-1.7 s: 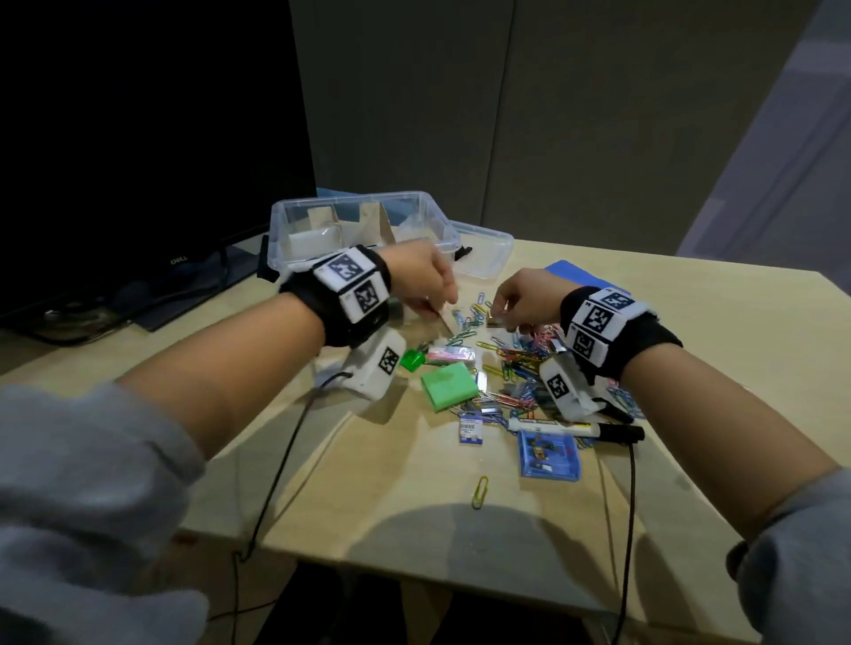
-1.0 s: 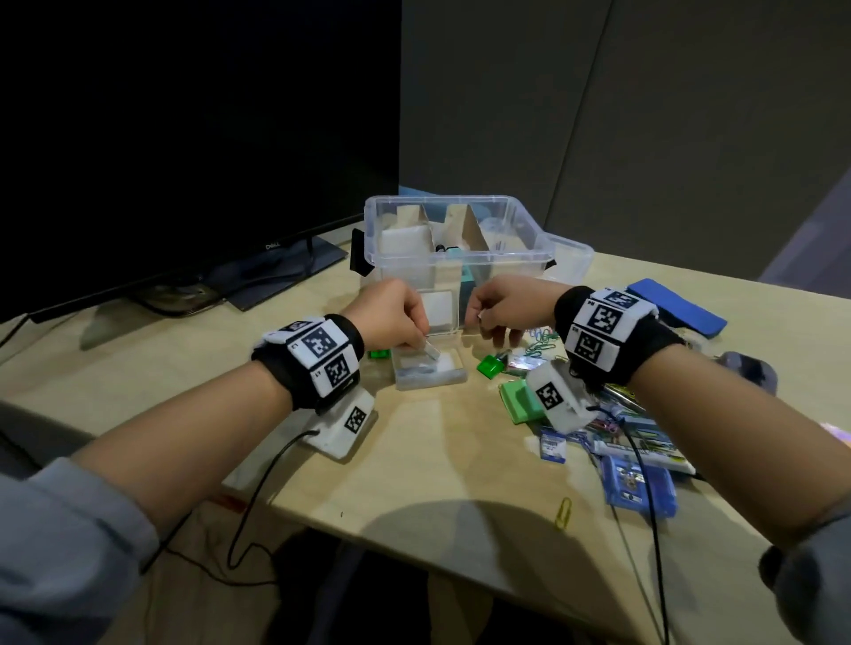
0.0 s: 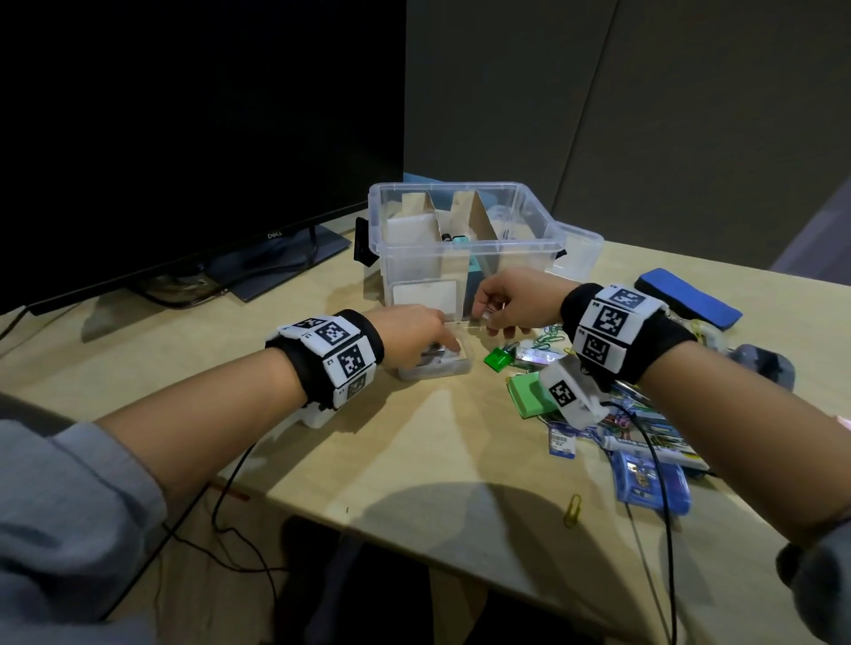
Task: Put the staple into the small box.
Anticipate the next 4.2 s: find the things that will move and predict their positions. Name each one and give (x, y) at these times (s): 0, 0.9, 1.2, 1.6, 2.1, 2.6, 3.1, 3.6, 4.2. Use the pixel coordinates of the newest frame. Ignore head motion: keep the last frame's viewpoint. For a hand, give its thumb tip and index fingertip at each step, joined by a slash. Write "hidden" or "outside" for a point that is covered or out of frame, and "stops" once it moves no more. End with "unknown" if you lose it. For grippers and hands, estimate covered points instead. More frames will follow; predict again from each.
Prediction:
silver staple strip: (485, 317) (520, 308) (518, 296) (499, 293) (489, 302) (487, 306) (488, 307) (487, 306) (434, 316)
silver staple strip: (511, 347) (511, 347) (511, 347) (511, 347) (514, 332) (517, 316) (505, 290) (492, 302) (438, 315)
left hand: (417, 348)/(458, 346) (521, 319)/(520, 311) (509, 300)/(512, 293) (490, 299)/(494, 289) (482, 302)/(484, 293) (478, 310)/(481, 301) (480, 310)/(482, 298) (481, 301)/(483, 290) (420, 309)/(421, 298)
right hand: (487, 320)/(477, 317) (520, 325)/(514, 291) (567, 319)/(552, 308) (528, 327)/(505, 317) (512, 338)/(507, 338) (533, 340)/(534, 325) (503, 307)/(505, 285) (489, 309)/(484, 281) (442, 313)/(438, 309)

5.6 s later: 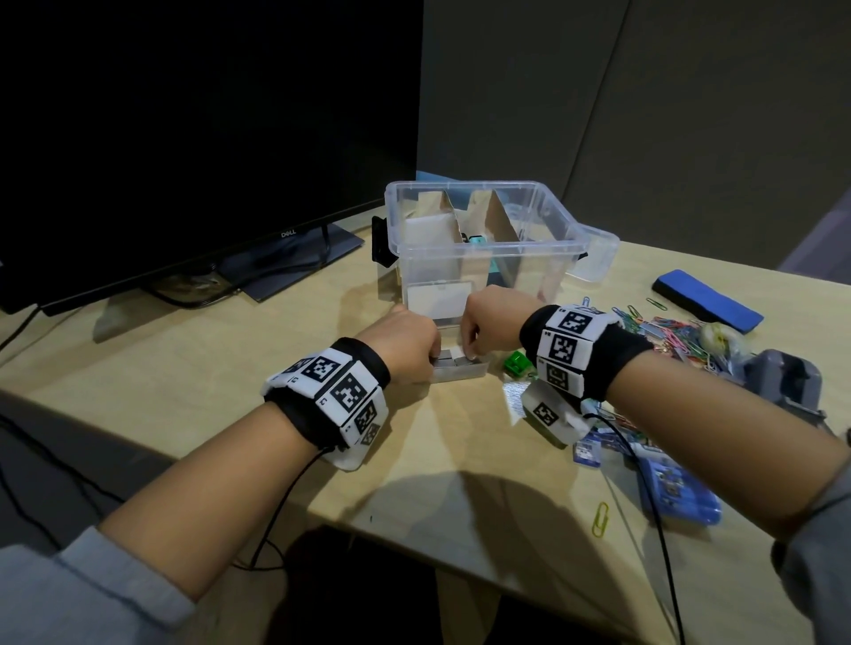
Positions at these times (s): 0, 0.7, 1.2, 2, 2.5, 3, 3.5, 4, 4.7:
green sticky note pad: (559, 399) (559, 399) (581, 405) (551, 389) (543, 381) (524, 384) stops
pink staple box: (573, 365) (573, 365) (567, 359) (557, 350) (536, 341) (520, 346) (520, 346) (520, 346) hidden
left hand: (435, 358)/(439, 349) (465, 352)/(462, 344) (568, 425)/(608, 396) (527, 400)/(558, 379) (515, 392)/(539, 372) (585, 458)/(636, 414) (548, 448)/(601, 416) (564, 446)/(598, 412) (602, 361)/(588, 337)
right hand: (472, 346)/(467, 354) (582, 320)/(570, 324) (700, 351)/(697, 343) (654, 332)/(640, 342) (647, 337)/(627, 341) (715, 349)/(691, 344) (661, 380)/(644, 376) (665, 384)/(658, 363) (608, 333)/(609, 328)

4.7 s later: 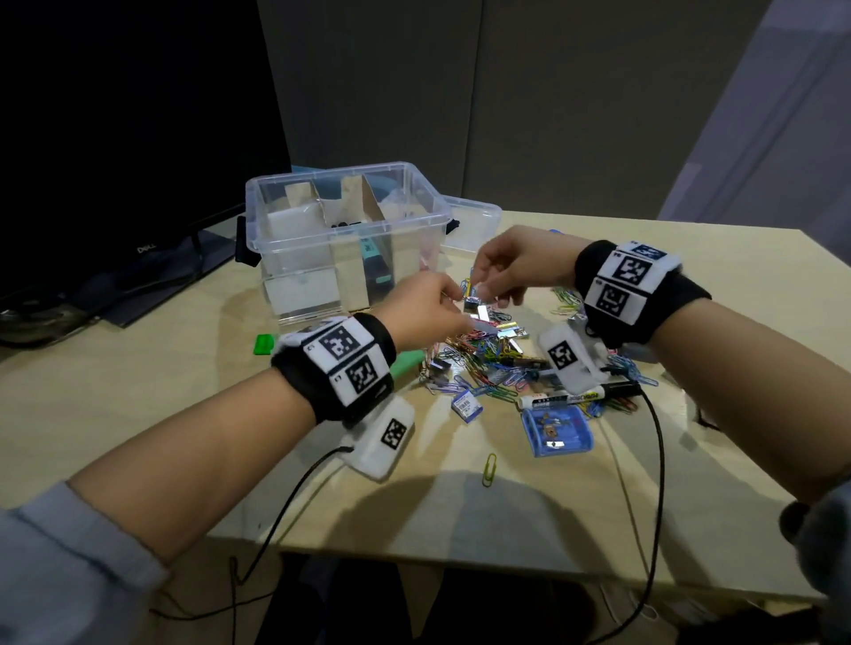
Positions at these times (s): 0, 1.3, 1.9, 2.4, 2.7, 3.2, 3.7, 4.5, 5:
silver staple strip: (484, 326) (448, 300) (444, 307) (440, 307) (440, 309) (435, 309) (416, 292) (418, 281) (313, 276)
silver staple strip: hidden hidden hidden (508, 315) (492, 303) (474, 290) (435, 275) (416, 272) (314, 275)
left hand: (475, 322)/(462, 302) (439, 303)/(434, 309) (436, 308)/(431, 314) (434, 308)/(428, 315) (435, 309)/(431, 320) (427, 311)/(426, 322) (410, 297)/(409, 305) (413, 286)/(413, 292) (311, 268)/(314, 284)
right hand: (478, 295)/(479, 290) (515, 329)/(508, 318) (524, 340)/(517, 327) (522, 310)/(518, 310) (499, 302)/(494, 295) (476, 280)/(477, 283) (451, 261)/(443, 273) (426, 266)/(420, 273) (317, 269)/(315, 271)

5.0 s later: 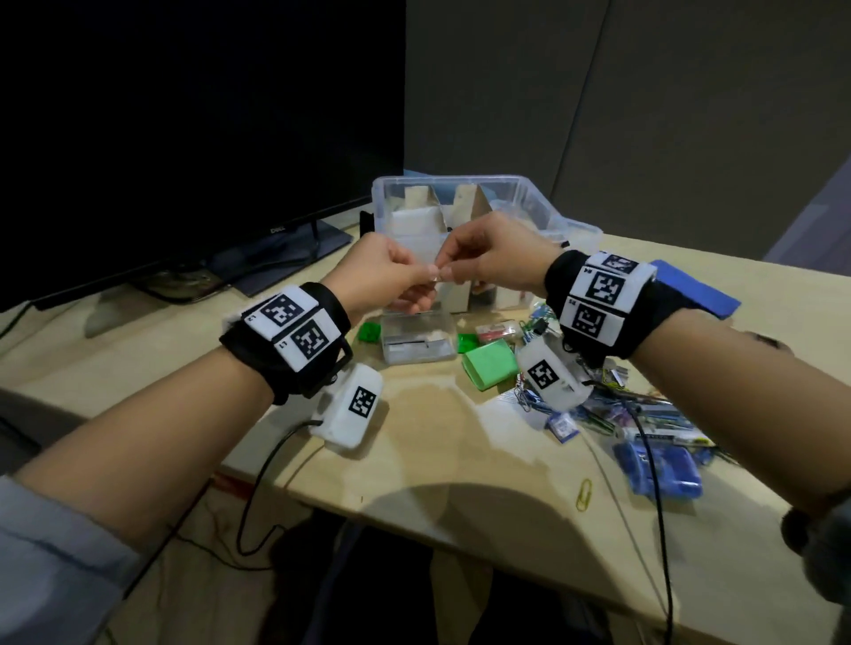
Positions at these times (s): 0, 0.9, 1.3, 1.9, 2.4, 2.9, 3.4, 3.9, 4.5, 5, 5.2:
silver staple strip: (437, 277) (422, 340) (419, 340) (419, 340) (422, 340) (424, 345) hidden hidden hidden hidden hidden
silver staple strip: (440, 275) (431, 336) (431, 337) (429, 338) (432, 338) (437, 345) hidden hidden hidden hidden hidden
short silver staple strip: hidden hidden hidden hidden hidden hidden hidden hidden hidden (568, 352) (560, 318)
short silver staple strip: hidden hidden hidden hidden hidden hidden hidden hidden hidden (599, 319) (584, 301)
left hand: (436, 268)/(434, 284) (390, 353)/(418, 346) (390, 341)/(419, 345) (392, 346)/(417, 345) (389, 343)/(416, 344) (390, 345)/(412, 343) (532, 374)/(534, 347) (558, 334)/(548, 334) (582, 355)/(577, 350) (561, 343)/(568, 343) (550, 317)/(555, 315)
right hand: (441, 271)/(438, 272) (438, 323)/(431, 326) (437, 323)/(433, 329) (438, 325)/(432, 329) (438, 317)/(429, 325) (482, 281)/(461, 288) (599, 306)/(563, 293) (598, 336)/(566, 326) (596, 352)/(584, 330) (608, 321)/(606, 315) (591, 309)/(589, 302)

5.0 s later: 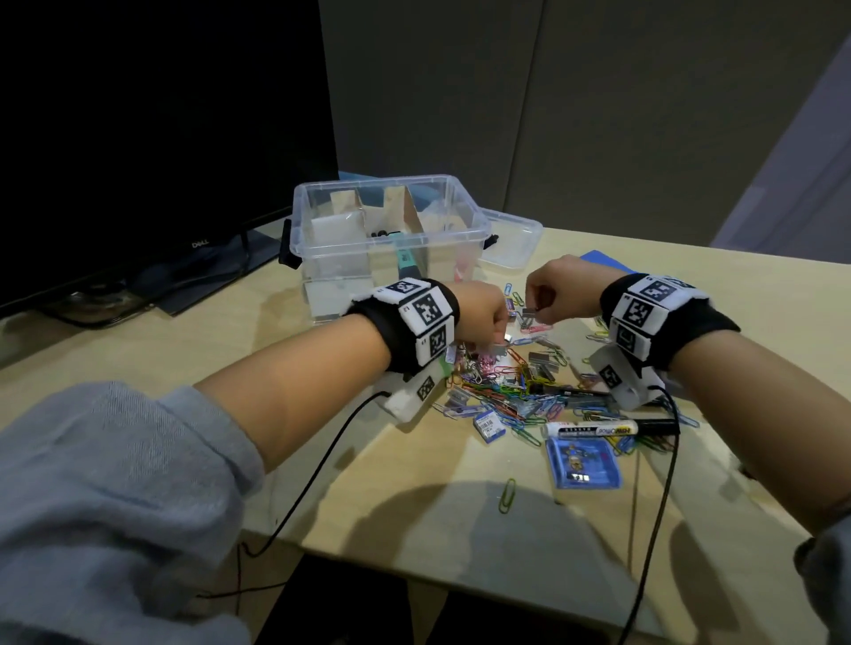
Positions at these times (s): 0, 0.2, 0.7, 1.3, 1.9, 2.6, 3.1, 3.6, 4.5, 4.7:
short silver staple strip: (496, 350) (485, 316) (424, 296) (406, 288) (356, 294) (341, 330) (332, 353) hidden hidden hidden
short silver staple strip: (529, 314) (510, 298) (438, 292) (409, 279) (358, 292) (360, 320) (352, 330) (321, 326) (314, 338) (317, 340)
left hand: (489, 342)/(496, 341) (475, 316)/(480, 314) (427, 311)/(420, 281) (402, 294)/(394, 276) (353, 290)/(350, 277) (308, 332)/(314, 320) (326, 351)/(336, 339) (301, 349)/(305, 339) (309, 349)/(302, 339) (314, 351)/(307, 341)
right hand: (538, 316)/(535, 310) (517, 305)/(514, 299) (447, 301)/(437, 289) (417, 291)/(408, 271) (362, 294)/(357, 281) (367, 317)/(369, 315) (362, 321)/(357, 322) (338, 329)/(335, 329) (325, 330)/(326, 332) (330, 324)/(329, 332)

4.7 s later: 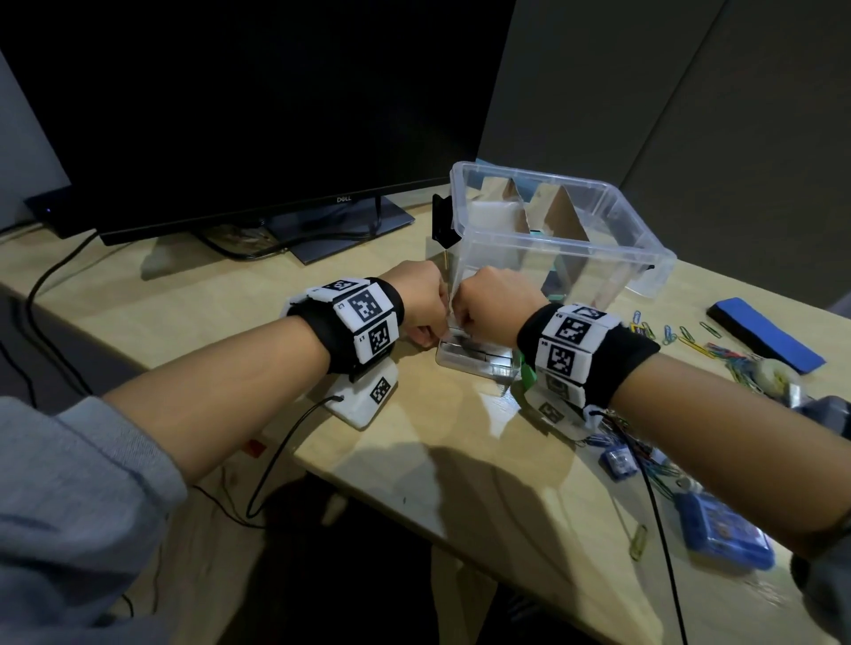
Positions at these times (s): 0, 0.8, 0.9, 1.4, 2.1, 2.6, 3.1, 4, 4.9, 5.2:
small silver staple piece: hidden hidden hidden hidden hidden hidden (624, 388) (602, 330) (589, 322) (589, 329)
small silver staple piece: hidden hidden hidden hidden hidden hidden (660, 382) (626, 334) (608, 313) (604, 312)
left hand: (449, 336)/(447, 325) (473, 313)/(460, 315) (520, 336)/(509, 331) (589, 429)/(609, 408) (600, 421)/(608, 410) (591, 424)/(599, 412) (617, 388)/(616, 381) (589, 340)/(594, 332) (575, 335)/(584, 315) (575, 330)/(583, 311)
right hand: (467, 313)/(461, 320) (547, 312)/(537, 318) (583, 327)/(576, 329) (687, 443)/(677, 405) (678, 406)/(685, 401) (667, 410)/(656, 391) (665, 390)/(667, 374) (638, 336)/(632, 333) (620, 316)/(614, 304) (615, 313)/(611, 296)

